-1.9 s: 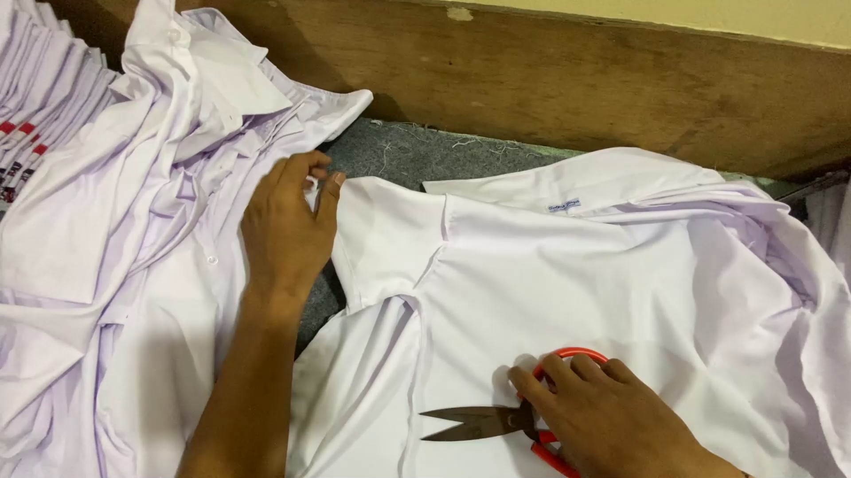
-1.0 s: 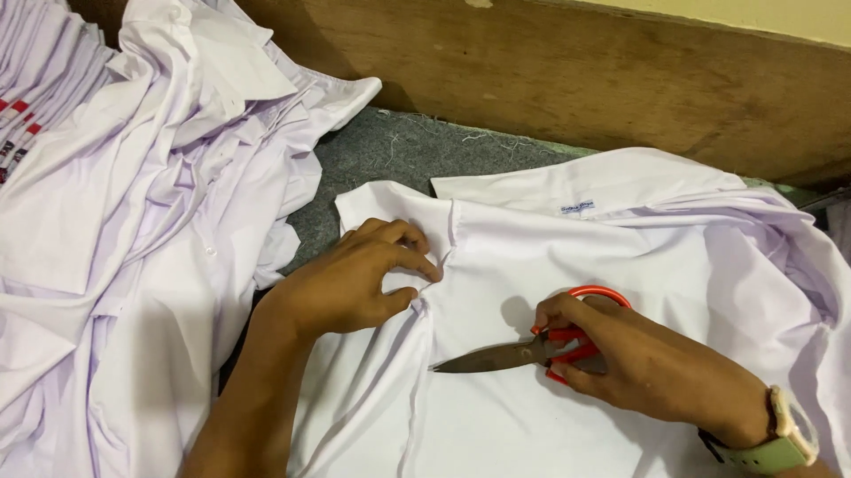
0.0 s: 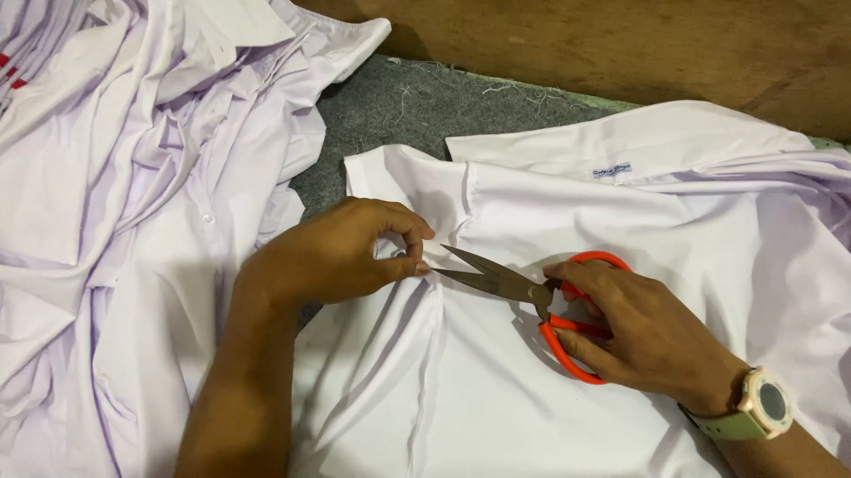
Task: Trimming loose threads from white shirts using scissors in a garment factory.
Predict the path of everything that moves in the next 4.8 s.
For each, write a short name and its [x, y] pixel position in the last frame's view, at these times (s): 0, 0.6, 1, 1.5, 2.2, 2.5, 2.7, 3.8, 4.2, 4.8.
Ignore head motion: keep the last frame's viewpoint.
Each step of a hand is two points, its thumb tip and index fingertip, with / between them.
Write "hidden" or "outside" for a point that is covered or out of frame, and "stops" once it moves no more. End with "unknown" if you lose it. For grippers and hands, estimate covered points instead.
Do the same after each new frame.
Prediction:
red-handled scissors: [539, 295] [549, 298] [549, 303] [552, 294] [568, 277] [569, 279] [566, 277] [621, 247] [621, 248] [678, 251]
white shirt with blue collar label: [592, 272] [590, 270] [588, 269] [598, 268] [598, 278] [597, 276] [599, 278] [592, 303] [580, 304] [607, 325]
left hand: [421, 267]/[421, 264] [425, 280]/[444, 264] [417, 276]/[420, 265] [420, 279]/[433, 257] [438, 223]/[429, 211] [451, 216]/[431, 221] [401, 168]/[402, 169] [456, 209]/[438, 202] [369, 133]/[353, 162] [522, 407]/[561, 396]
right hand: [563, 333]/[550, 272] [569, 336]/[565, 284] [573, 336]/[567, 290] [571, 324]/[569, 280] [583, 315]/[584, 266] [583, 312]/[583, 265] [580, 315]/[580, 264] [613, 289]/[633, 239] [610, 288]/[630, 236] [654, 276]/[661, 253]

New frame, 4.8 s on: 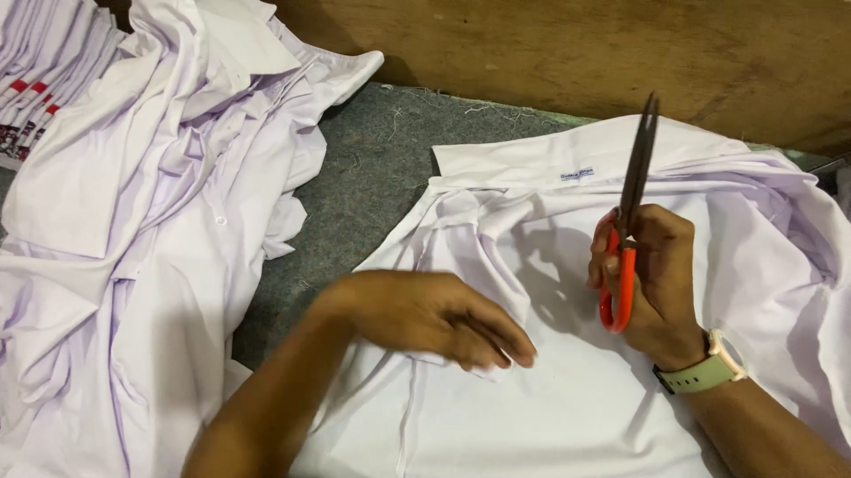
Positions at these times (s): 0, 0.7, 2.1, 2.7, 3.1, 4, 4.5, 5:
red-handled scissors: [625, 228] [622, 219] [525, 283] [537, 289] [534, 288] [531, 282] stops
left hand: [495, 364]/[532, 359] [396, 172]/[395, 161] [465, 199]/[466, 179] [456, 203]/[463, 182] stops
right hand: [605, 250]/[613, 234] [610, 245]/[624, 211] [539, 309]/[530, 272] [569, 301]/[530, 294] [569, 300]/[527, 293] [566, 292]/[527, 292] [560, 289]/[530, 291] [563, 292]/[522, 284]

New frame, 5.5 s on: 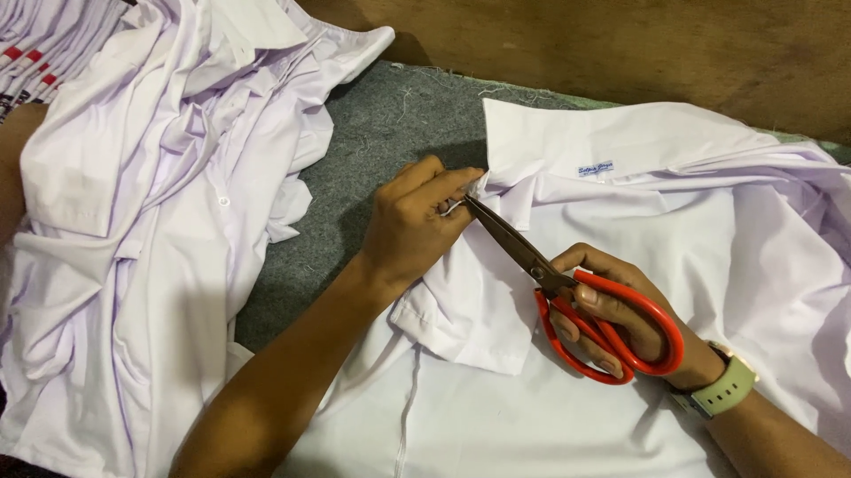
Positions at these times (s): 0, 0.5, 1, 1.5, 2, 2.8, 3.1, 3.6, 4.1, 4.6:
red-handled scissors: [548, 278] [575, 255] [578, 254] [597, 240] [607, 232] [557, 295] [556, 288] [542, 314] [576, 281] [596, 271]
white shirt with blue collar label: [585, 285] [582, 293] [574, 296] [570, 304] [560, 311] [568, 302] [576, 306] [570, 306] [569, 310] [568, 325]
left hand: [460, 192]/[475, 172] [467, 181]/[474, 161] [436, 157]/[441, 133] [528, 342]/[534, 255] [442, 210]/[453, 206] [359, 168]/[375, 130] [386, 161]/[404, 125] [423, 163]/[435, 148] [442, 195]/[442, 146] [535, 302]/[546, 231]
right hand: [583, 294]/[542, 282] [617, 277]/[559, 250] [623, 277]/[559, 248] [640, 261]/[576, 229] [642, 253]/[594, 220] [550, 337]/[563, 276] [563, 320]/[570, 258] [547, 345]/[554, 280] [563, 315]/[598, 249] [529, 346]/[620, 250]

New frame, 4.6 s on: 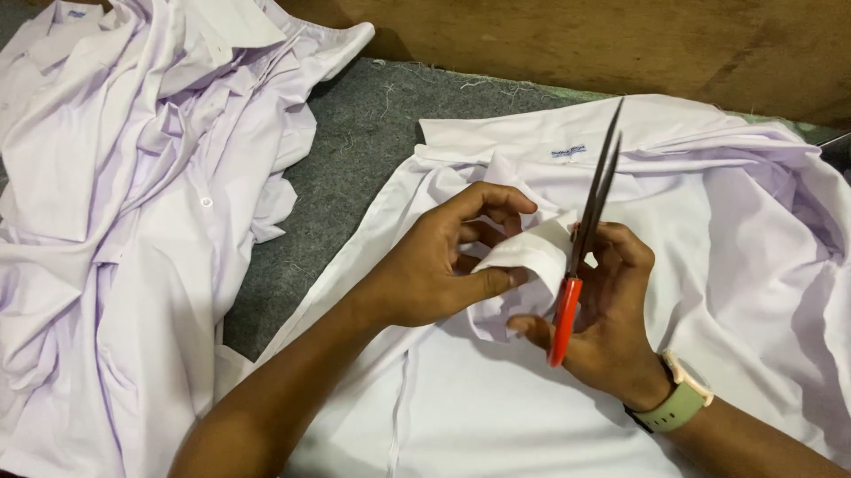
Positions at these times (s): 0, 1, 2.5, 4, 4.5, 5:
red-handled scissors: [578, 252] [643, 180] [681, 172] [823, 351] outside outside
white shirt with blue collar label: [552, 305] [550, 318] [574, 322] [585, 343] [508, 336] [533, 353]
left hand: [519, 284]/[528, 214] [397, 156]/[382, 184] [543, 321]/[588, 252] [444, 301]/[488, 304] [366, 345]/[356, 333] [665, 200]/[659, 191]
right hand: [516, 329]/[600, 230] [596, 258]/[648, 185] [652, 208]/[670, 189] [798, 397]/[843, 351] outside outside

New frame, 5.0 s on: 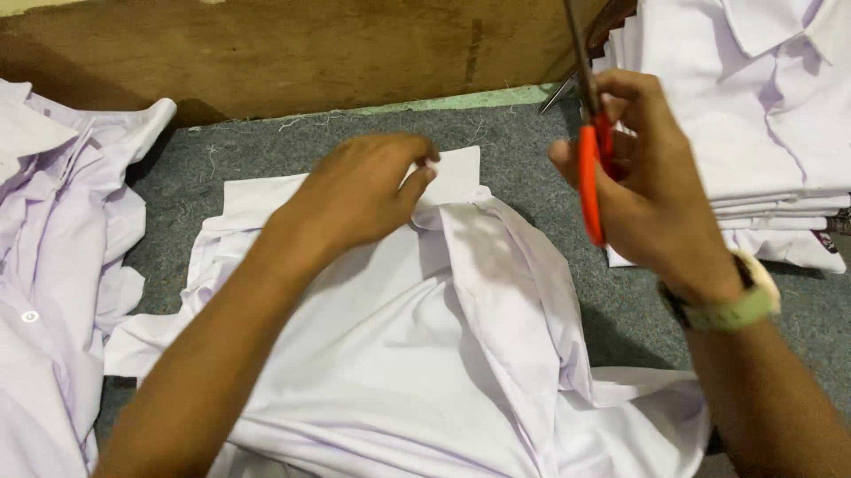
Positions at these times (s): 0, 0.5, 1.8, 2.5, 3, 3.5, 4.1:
red-handled scissors: [592, 113] [540, 145] [566, 140] [599, 153] [585, 337] [586, 329] [583, 313]
white shirt with blue collar label: [386, 325] [402, 289] [421, 293] [418, 287] [424, 274] [424, 274] [418, 279]
left hand: [427, 169]/[431, 164] [457, 154]/[453, 144] [475, 115]/[473, 101] [530, 231]/[531, 214] [529, 245]/[521, 220] [518, 224]/[526, 225] [521, 217]/[518, 226]
right hand: [553, 151]/[579, 100] [521, 167]/[544, 126] [559, 156]/[549, 138] [595, 195]/[595, 145] [594, 378]/[594, 324] [591, 368]/[594, 314] [591, 354]/[592, 301]

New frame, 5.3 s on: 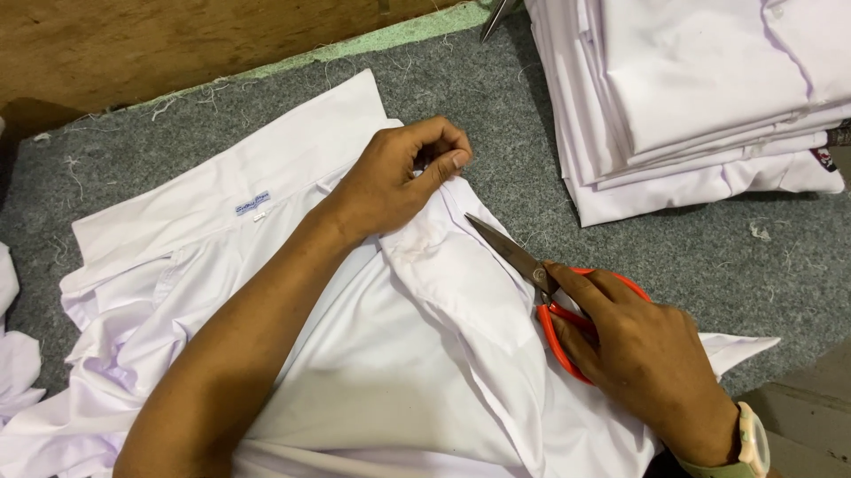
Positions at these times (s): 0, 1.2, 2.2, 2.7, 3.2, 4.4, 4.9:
red-handled scissors: [543, 279] [554, 277] [717, 293] [696, 234] [822, 247] [794, 185] [835, 245]
white shirt with blue collar label: [359, 312] [368, 306] [411, 290] [394, 282] [375, 273] [396, 301] [402, 276]
left hand: [466, 157]/[465, 165] [456, 153]/[455, 158] [404, 47]/[397, 48] unknown
right hand: [552, 325]/[552, 264] [563, 314]/[559, 263] [673, 345]/[733, 287] [643, 272]/[708, 221] [726, 224]/[789, 230] [681, 198]/[789, 168] [775, 218]/[819, 228]

